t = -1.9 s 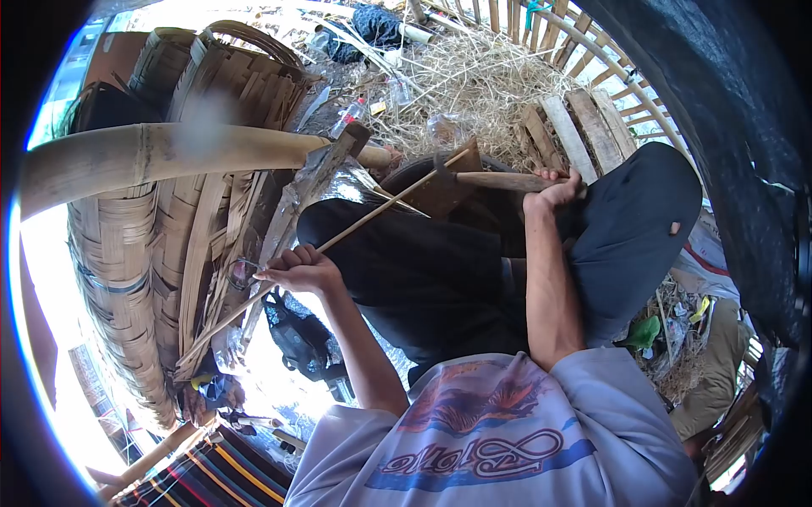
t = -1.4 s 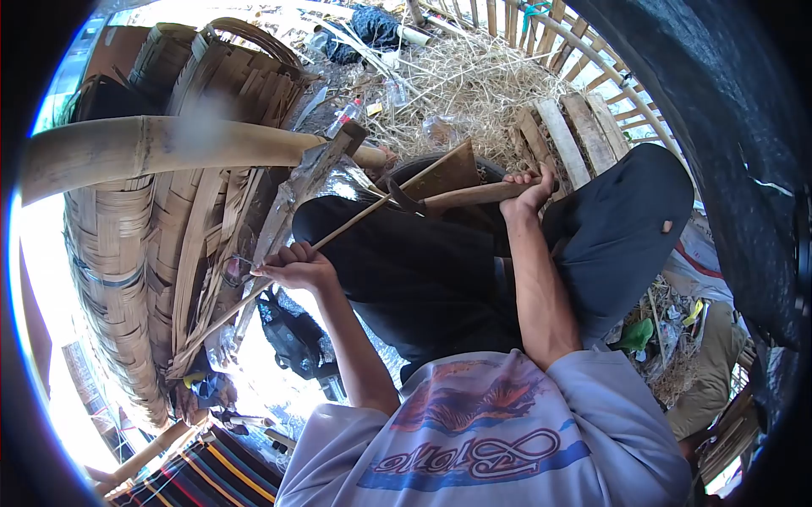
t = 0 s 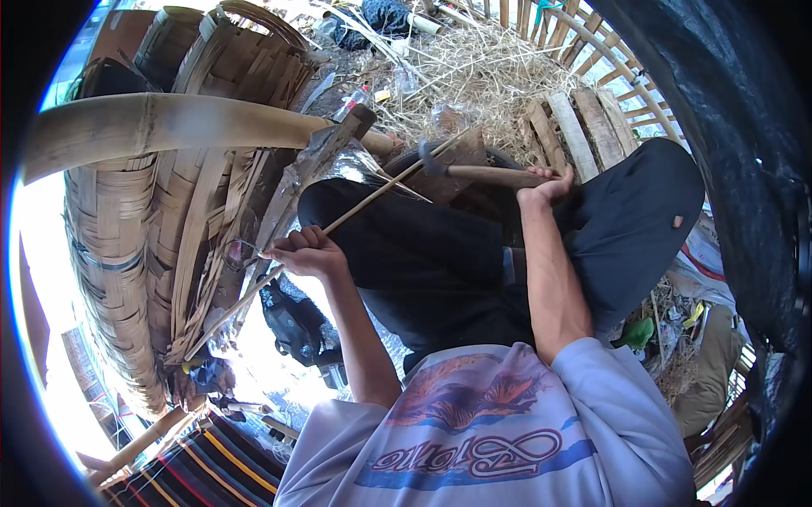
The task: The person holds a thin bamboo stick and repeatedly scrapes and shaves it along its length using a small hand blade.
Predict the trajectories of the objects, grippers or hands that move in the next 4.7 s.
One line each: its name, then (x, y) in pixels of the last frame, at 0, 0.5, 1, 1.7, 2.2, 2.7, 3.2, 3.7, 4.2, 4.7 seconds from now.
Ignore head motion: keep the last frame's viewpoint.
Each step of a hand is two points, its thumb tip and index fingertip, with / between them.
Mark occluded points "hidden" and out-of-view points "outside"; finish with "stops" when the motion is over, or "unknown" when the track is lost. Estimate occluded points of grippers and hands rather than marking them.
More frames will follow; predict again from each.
thin bamboo stick: (324, 232) (324, 230) (323, 231) (321, 231) (314, 233) (295, 236) (281, 244) (295, 257) (302, 247) (324, 233)
curved knife with wooden handle: (486, 175) (461, 189) (472, 175) (472, 171) (447, 193) (475, 173) (478, 168) (474, 163) stops
left hand: (259, 255)/(290, 251) (261, 251)/(292, 249) (262, 247)/(293, 246) (263, 246)/(292, 244) (264, 241)/(291, 235) (263, 239)/(296, 238) (266, 234)/(286, 234) (273, 255)/(306, 279) (308, 211)/(280, 195) (345, 220)/(334, 195)
right hand: (569, 164)/(553, 173) (545, 156)/(531, 167) (554, 163)/(539, 171) (557, 162)/(543, 170) (530, 158)/(521, 172) (556, 161)/(541, 171) (558, 159)/(542, 169) (556, 155)/(542, 167) stops

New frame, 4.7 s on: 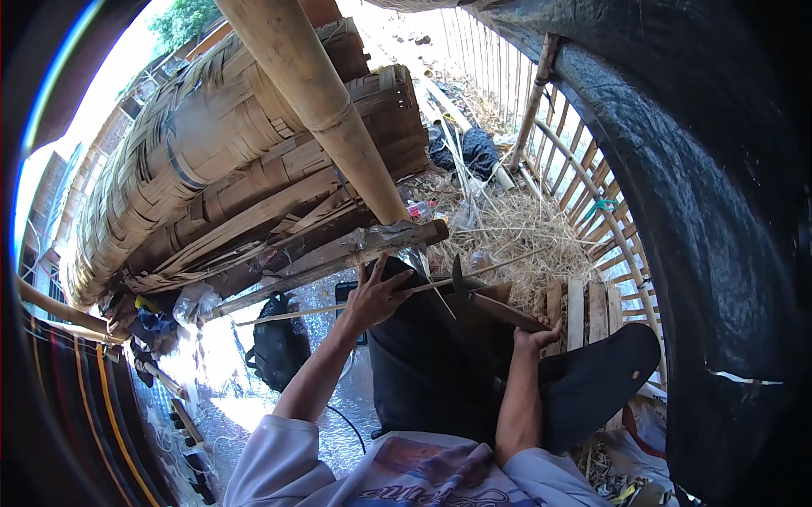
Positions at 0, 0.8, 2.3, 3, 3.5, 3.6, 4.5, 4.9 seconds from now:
thin bamboo stick: (387, 297) (404, 287) (401, 315) (404, 312) stops
curved knife with wooden handle: (500, 309) (526, 300) (532, 303) (503, 306) (512, 303) (505, 307) (514, 304) (521, 298)
left hand: (411, 297)/(410, 276) (409, 293)/(412, 280) (394, 319)/(377, 328) (402, 314)/(385, 322) stops
right hand: (564, 320)/(549, 325) (603, 307)/(586, 310) (616, 303)/(600, 306) (586, 295)/(570, 303) (591, 300)/(577, 308) (588, 296)/(574, 304) (591, 303)/(575, 310) (595, 303)/(580, 305)

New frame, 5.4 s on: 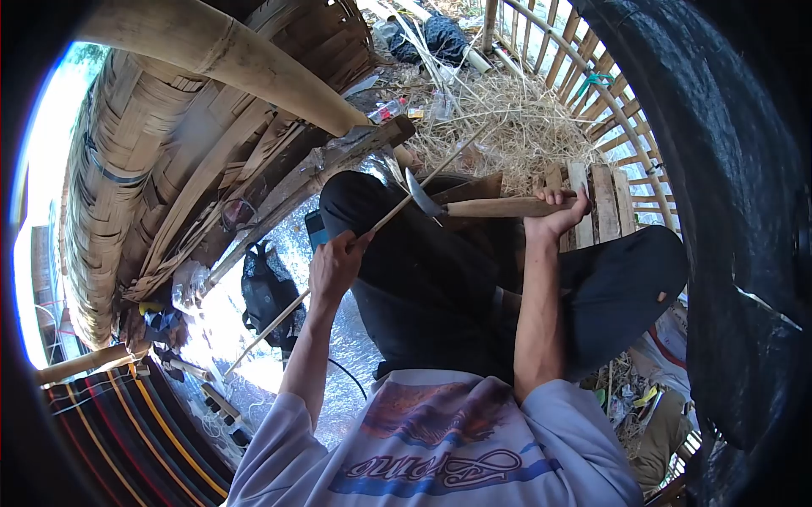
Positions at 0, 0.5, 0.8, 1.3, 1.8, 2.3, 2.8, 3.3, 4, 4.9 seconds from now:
curved knife with wooden handle: (486, 208) (497, 197) (527, 188) (540, 181) (504, 192) (479, 215) (475, 221) (474, 213) (465, 221) (475, 207)
left hand: (370, 234)/(354, 252) (368, 234)/(353, 250) (368, 234)/(353, 250) (368, 232)/(352, 251) (369, 235)/(353, 250) (370, 233)/(355, 250) (371, 233)/(356, 250) (370, 233)/(353, 251) (367, 237)/(352, 254) (330, 286)/(327, 296)
right hand: (585, 187)/(568, 199) (589, 199)/(571, 206) (609, 204)/(592, 206) (628, 214)/(605, 217) (609, 189)/(588, 193) (583, 183)/(563, 195) (574, 180)/(554, 192) (579, 187)/(560, 196) (561, 179)/(547, 191) (572, 187)/(555, 195)

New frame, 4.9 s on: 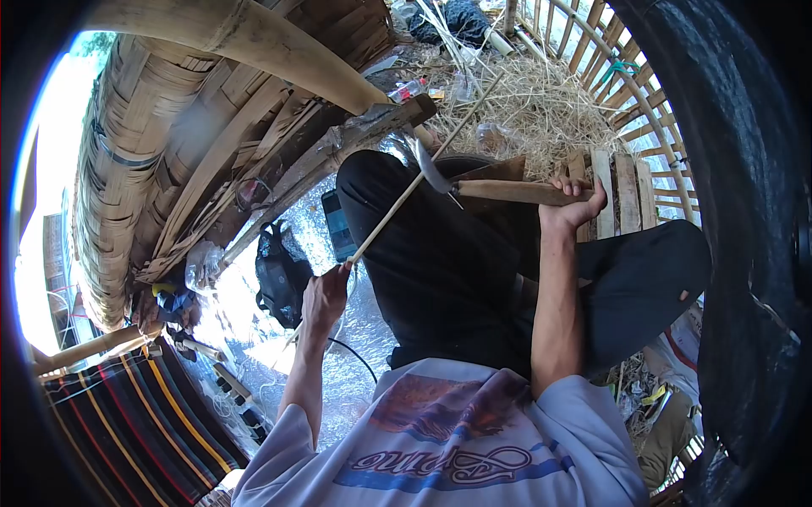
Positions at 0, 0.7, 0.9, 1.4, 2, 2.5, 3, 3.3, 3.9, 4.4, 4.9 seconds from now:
thin bamboo stick: (392, 212) (395, 207) (398, 203) (399, 203) (398, 205) (406, 201) stops
curved knife with wooden handle: (499, 190) (495, 197) (489, 206) (488, 214) (486, 205) (493, 209) (500, 200) (497, 208) (504, 180) (496, 208) (493, 201)
left hand: (346, 268)/(343, 278) (351, 265)/(349, 274) (353, 264)/(349, 275) (352, 264)/(350, 273) (354, 263)/(351, 271) (366, 250)/(358, 260) (366, 249)/(358, 260) (366, 248)/(360, 260) (369, 250)/(361, 262) (344, 276)/(337, 288) (345, 284)/(346, 295)
right hand: (599, 175)/(581, 183) (592, 170)/(577, 180) (594, 167)/(575, 177) (586, 164)/(571, 178) (589, 165)/(571, 177) (596, 166)/(577, 181) (604, 174)/(587, 182) (597, 167)/(581, 179) (603, 178)/(585, 183) (594, 168)/(579, 177) (596, 169)/(578, 181)

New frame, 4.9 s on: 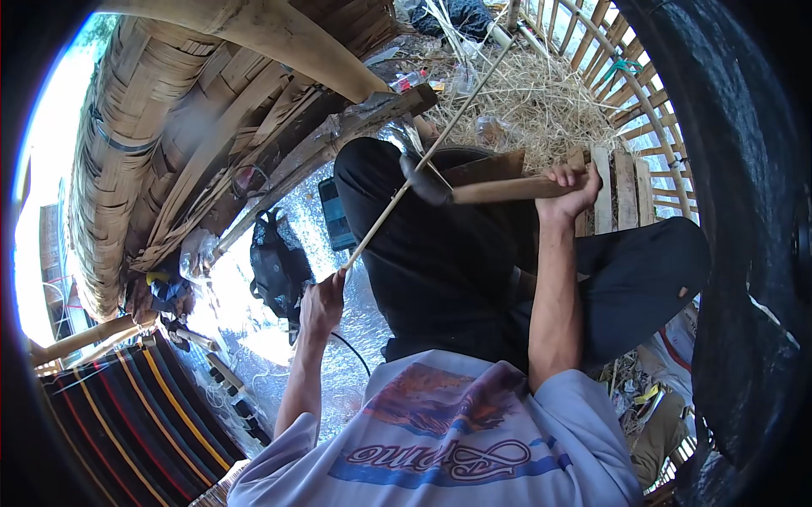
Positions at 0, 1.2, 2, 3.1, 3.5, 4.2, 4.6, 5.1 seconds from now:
thin bamboo stick: (406, 186) (419, 181) (415, 183) (423, 178) stops
curved knife with wooden handle: (492, 191) (511, 167) (497, 192) (502, 178) (502, 184) (497, 206) (501, 181) (496, 204)
left hand: (340, 272)/(341, 284) (357, 253)/(351, 271) (344, 271)/(342, 288) (356, 257)/(356, 268) (362, 250)/(360, 270) (363, 244)/(364, 272) (359, 241)/(364, 267) (366, 236)/(367, 271)
right hand: (597, 163)/(579, 175) (607, 177)/(591, 179) (598, 161)/(580, 172) (605, 163)/(590, 172) (605, 167)/(587, 174) (596, 154)/(580, 175) (610, 166)/(590, 173) (596, 152)/(578, 168)

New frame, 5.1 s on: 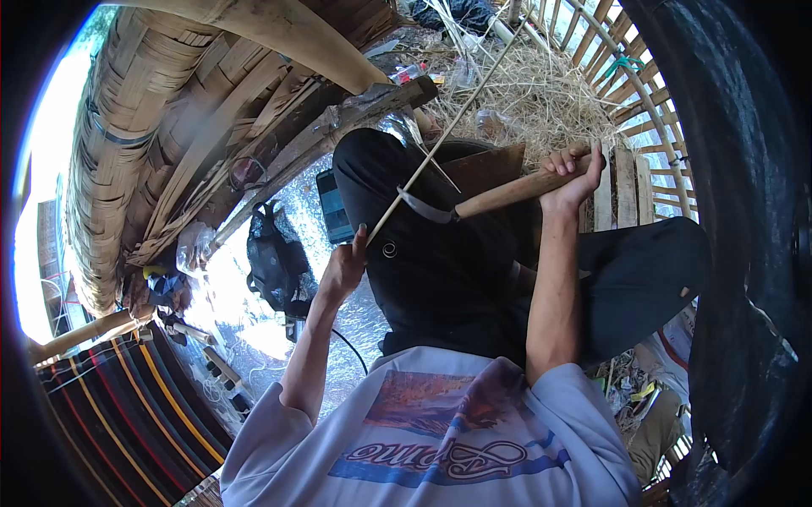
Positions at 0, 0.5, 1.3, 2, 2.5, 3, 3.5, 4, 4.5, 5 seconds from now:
thin bamboo stick: (424, 165) (427, 164) (424, 160) (437, 161) (453, 148) (403, 152) (501, 192) (404, 152) (525, 179) (553, 159)
curved knife with wooden handle: (496, 198) (517, 158) (512, 174) (521, 159) (542, 172) (551, 187) (570, 194) (564, 188) (547, 201) (554, 191)
left hand: (364, 229)/(365, 264) (367, 233)/(364, 262) (375, 243)/(368, 257) (379, 244)/(368, 256) (375, 239)/(368, 255) (407, 232)/(397, 234) (494, 214)/(500, 221) (399, 225)/(394, 227) (408, 285)/(407, 283) (399, 298)/(393, 295)
right hand: (599, 148)/(580, 162) (615, 172)/(595, 175) (620, 153)/(601, 165) (619, 163)/(601, 170) (623, 159)/(610, 169) (610, 156)/(606, 170) (636, 175)/(629, 181) (616, 162)/(613, 172) (573, 140)/(567, 152) (544, 150)/(543, 164)

